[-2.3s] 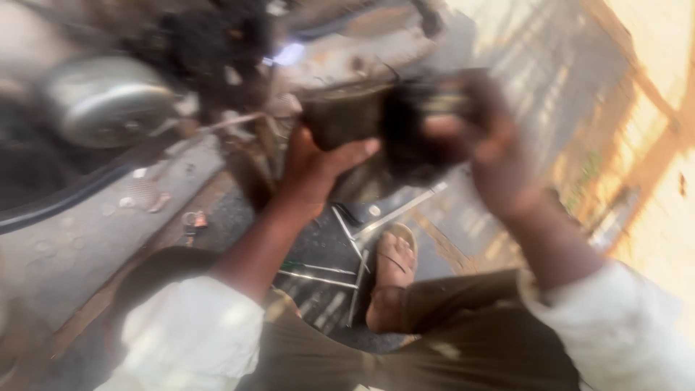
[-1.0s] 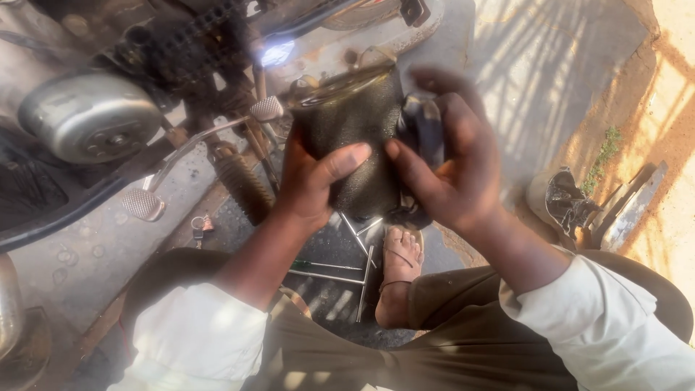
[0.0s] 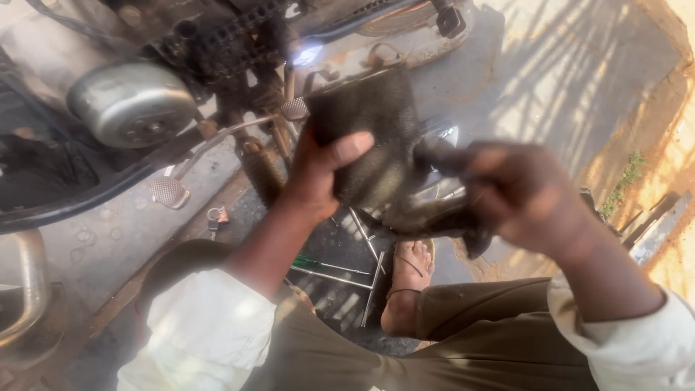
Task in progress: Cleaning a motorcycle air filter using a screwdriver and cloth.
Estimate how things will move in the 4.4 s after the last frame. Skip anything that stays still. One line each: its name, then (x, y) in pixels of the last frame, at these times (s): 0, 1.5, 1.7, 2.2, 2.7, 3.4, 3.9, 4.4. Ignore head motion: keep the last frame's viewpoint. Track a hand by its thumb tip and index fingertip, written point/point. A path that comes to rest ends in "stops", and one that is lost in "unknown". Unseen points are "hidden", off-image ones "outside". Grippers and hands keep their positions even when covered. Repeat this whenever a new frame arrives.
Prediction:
cylindrical foam air filter: (369, 136) (358, 124) (371, 149) (345, 124) (373, 146) (394, 134) (376, 143) (370, 147)
dark cloth rag: (443, 201) (435, 191) (428, 137) (412, 189) (421, 135) (446, 114) (413, 128) (441, 130)
left hand: (366, 142)/(363, 99) (352, 136)/(366, 106) (373, 159)/(377, 113) (335, 135)/(360, 100) (373, 147)/(374, 107) (357, 143)/(379, 105) (367, 139)/(371, 121) (362, 145)/(366, 108)
right hand: (468, 186)/(435, 177) (462, 183)/(428, 156) (460, 153)/(431, 110) (439, 192)/(410, 150) (413, 166)/(434, 108) (466, 152)/(443, 82) (445, 155)/(421, 102) (469, 147)/(439, 94)

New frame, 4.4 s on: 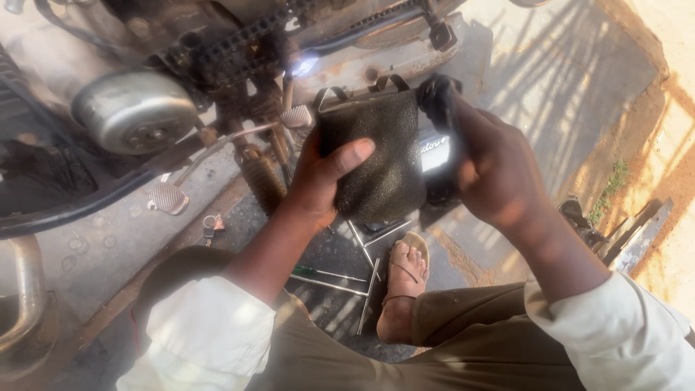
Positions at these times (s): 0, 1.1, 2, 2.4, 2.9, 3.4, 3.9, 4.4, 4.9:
cylindrical foam air filter: (372, 152) (357, 143) (378, 149) (359, 140) (347, 133) (353, 132) (380, 150) (385, 157) (374, 144)
dark cloth rag: (441, 136) (392, 198) (424, 155) (389, 204) (402, 209) (425, 209) (439, 200) (443, 186) (447, 199)
left hand: (366, 149)/(369, 115) (357, 131)/(351, 105) (368, 137)/(372, 128) (360, 125)/(359, 124) (365, 122)/(353, 113) (356, 125)/(355, 106) (388, 156)/(392, 123) (394, 158)/(388, 122) (380, 144)/(377, 120)
right hand: (469, 153)/(439, 102) (402, 190)/(404, 176) (423, 152)/(415, 115) (424, 206)/(400, 177) (428, 222)/(392, 183) (447, 178)/(422, 170) (434, 166)/(436, 134) (425, 166)/(434, 154) (432, 178)/(449, 177)

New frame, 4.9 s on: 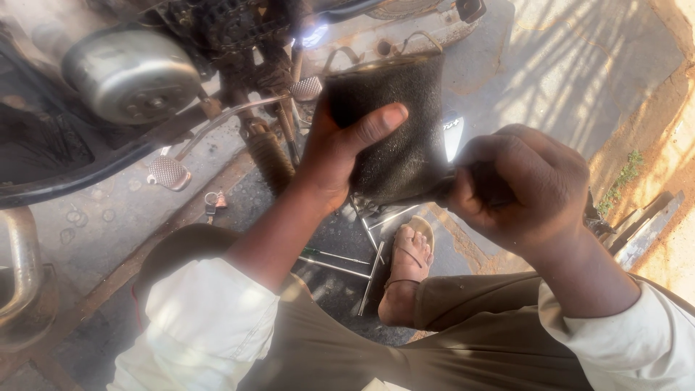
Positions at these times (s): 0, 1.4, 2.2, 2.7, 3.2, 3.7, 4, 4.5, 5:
cylindrical foam air filter: (389, 125) (372, 108) (376, 114) (416, 150) (398, 139) (413, 155) (412, 155) (395, 137) (405, 151)
dark cloth rag: (467, 187) (436, 185) (465, 178) (492, 163) (468, 211) (470, 221) (468, 200) (443, 218) (464, 196)
left hand: (398, 124)/(391, 99) (396, 123)/(333, 58) (400, 124)/(352, 66) (437, 158)/(414, 100) (407, 138)/(395, 105) (430, 154)/(413, 119) (428, 159)/(412, 117) (401, 131)/(397, 108) (414, 144)/(397, 111)
right hand: (452, 163)/(471, 162) (438, 160)/(442, 143) (490, 138)/(494, 140) (491, 142)/(497, 117) (473, 214)/(459, 188) (473, 212)/(455, 191) (482, 156)/(479, 134) (467, 215)/(450, 191) (465, 181)/(464, 155)

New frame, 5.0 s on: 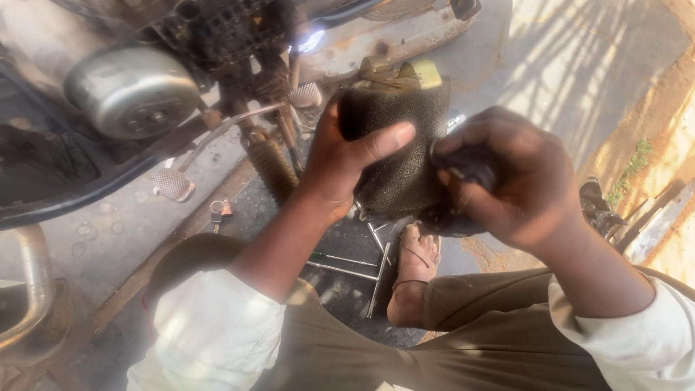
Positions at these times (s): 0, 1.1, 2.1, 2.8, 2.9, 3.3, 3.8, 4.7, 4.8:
cylindrical foam air filter: (396, 147) (392, 141) (397, 150) (379, 136) (390, 149) (373, 131) (366, 123) (388, 144) (384, 143)
dark cloth rag: (458, 190) (462, 193) (444, 199) (436, 198) (444, 186) (441, 187) (427, 196) (449, 170) (451, 166)
left hand: (404, 139)/(387, 106) (394, 138)/(395, 110) (402, 143)/(383, 93) (374, 124)/(373, 93) (394, 140)/(381, 90) (371, 125)/(379, 80) (344, 112)/(374, 85) (399, 155)/(364, 78) (398, 154)/(363, 75)
right hand: (459, 175)/(455, 148) (477, 151)/(471, 131) (435, 166)/(431, 138) (433, 181)/(425, 156) (442, 160)/(442, 136) (449, 148)/(446, 128) (434, 169)/(421, 146) (447, 148)/(437, 117) (451, 140)/(442, 112)

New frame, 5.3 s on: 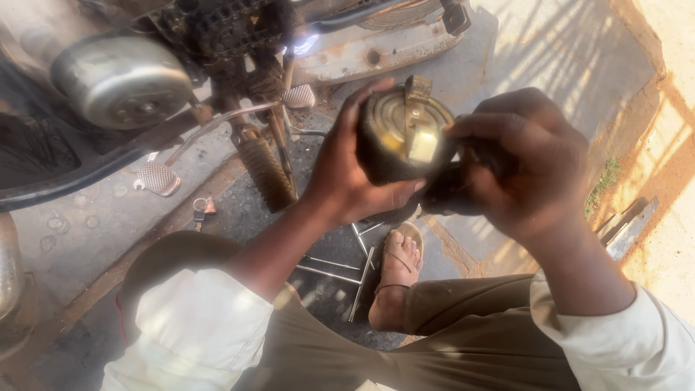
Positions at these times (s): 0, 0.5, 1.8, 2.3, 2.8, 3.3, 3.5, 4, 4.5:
cylindrical foam air filter: (404, 136) (405, 144) (419, 153) (454, 154) (466, 124) (475, 140) (469, 131) (479, 100) (484, 133)
dark cloth rag: (458, 185) (454, 186) (474, 230) (494, 207) (496, 182) (494, 193) (498, 188) (473, 207) (504, 204)
left hand: (421, 188)/(383, 84) (418, 197)/(395, 91) (449, 193)/(434, 90) (457, 201)/(488, 82) (471, 181)/(486, 75) (470, 176)/(509, 83) (491, 181)/(488, 74) (523, 155)/(444, 42) (498, 183)/(486, 66)
right hand: (483, 149)/(464, 122) (469, 147)/(465, 121) (529, 155)/(477, 154) (502, 183)/(497, 166) (517, 168)/(524, 154) (517, 157)/(523, 152) (503, 179)/(520, 154) (505, 178)/(530, 163) (531, 178)/(542, 172)

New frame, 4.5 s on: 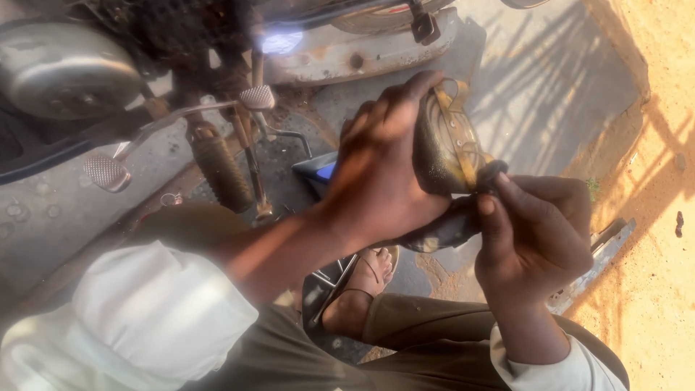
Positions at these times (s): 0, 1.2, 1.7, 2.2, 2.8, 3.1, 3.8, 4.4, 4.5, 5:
cylindrical foam air filter: (437, 141) (432, 182) (436, 176) (440, 170) (407, 160) (440, 172) (463, 223) (455, 203) stops
dark cloth rag: (456, 219) (459, 250) (472, 233) (465, 247) (455, 246) (491, 216) (508, 197) (512, 203) (507, 198) (526, 199)
left hand: (454, 195)/(436, 67) (451, 230)/(482, 131) (458, 236)/(474, 108) (463, 214)/(501, 114) (421, 184)/(478, 113) (469, 231)/(466, 103) (457, 271)/(497, 156) (442, 268)/(485, 131) stops
right hand: (484, 193)/(498, 187) (488, 228)/(472, 210) (506, 218)/(490, 187) (520, 221)/(516, 200) (489, 231)/(480, 208) (503, 230)/(517, 162) (482, 221)/(497, 162) (500, 198)/(498, 189) (494, 195)/(491, 194) (497, 207)/(508, 185)

